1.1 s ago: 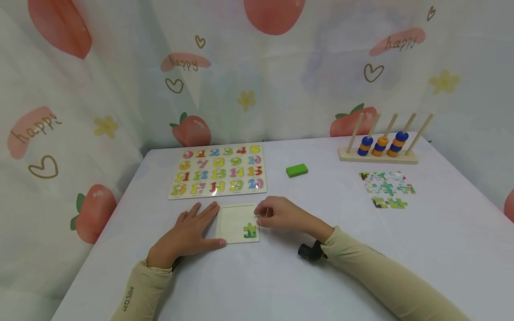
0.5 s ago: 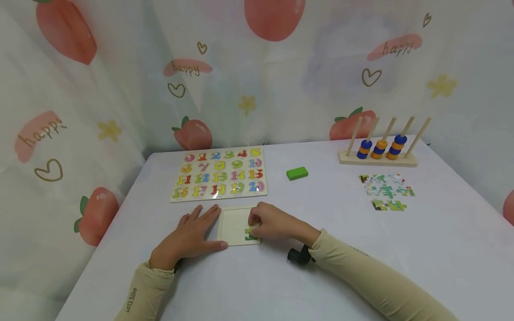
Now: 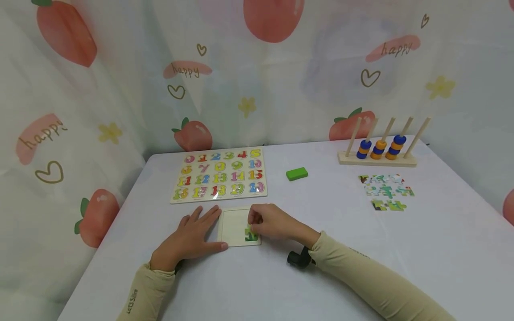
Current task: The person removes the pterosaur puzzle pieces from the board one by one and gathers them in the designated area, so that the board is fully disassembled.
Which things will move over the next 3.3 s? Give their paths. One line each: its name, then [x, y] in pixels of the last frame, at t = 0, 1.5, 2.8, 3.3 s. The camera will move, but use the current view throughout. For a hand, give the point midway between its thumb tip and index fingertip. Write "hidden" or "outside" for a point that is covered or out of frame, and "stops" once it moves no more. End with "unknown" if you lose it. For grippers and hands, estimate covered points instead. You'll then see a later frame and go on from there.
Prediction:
green jigsaw puzzle piece: [251, 234] [302, 209] [382, 191] [406, 192]
right hand: [261, 226] [309, 201] [387, 181] [412, 182]

